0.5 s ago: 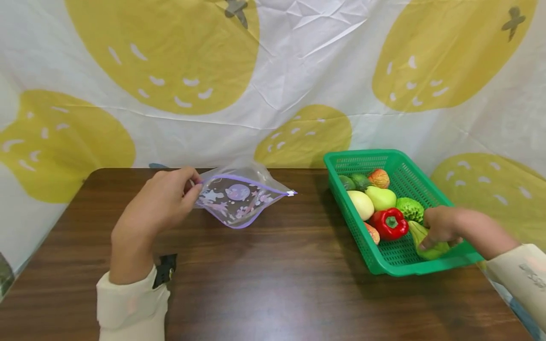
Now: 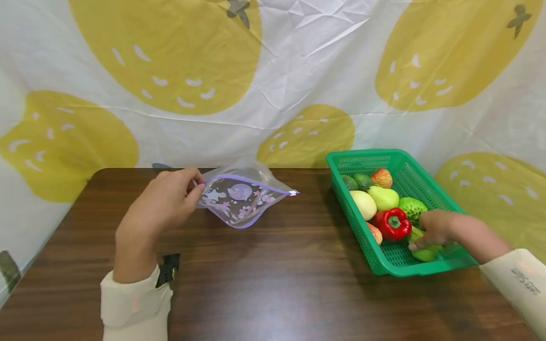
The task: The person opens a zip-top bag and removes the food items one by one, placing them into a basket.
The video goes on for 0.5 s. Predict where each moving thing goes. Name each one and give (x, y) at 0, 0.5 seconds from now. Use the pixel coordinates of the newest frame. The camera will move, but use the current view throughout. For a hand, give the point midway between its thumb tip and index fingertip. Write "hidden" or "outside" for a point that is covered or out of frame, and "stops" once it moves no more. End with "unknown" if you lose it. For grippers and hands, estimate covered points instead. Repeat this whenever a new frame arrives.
right hand: (404, 241) (410, 167)

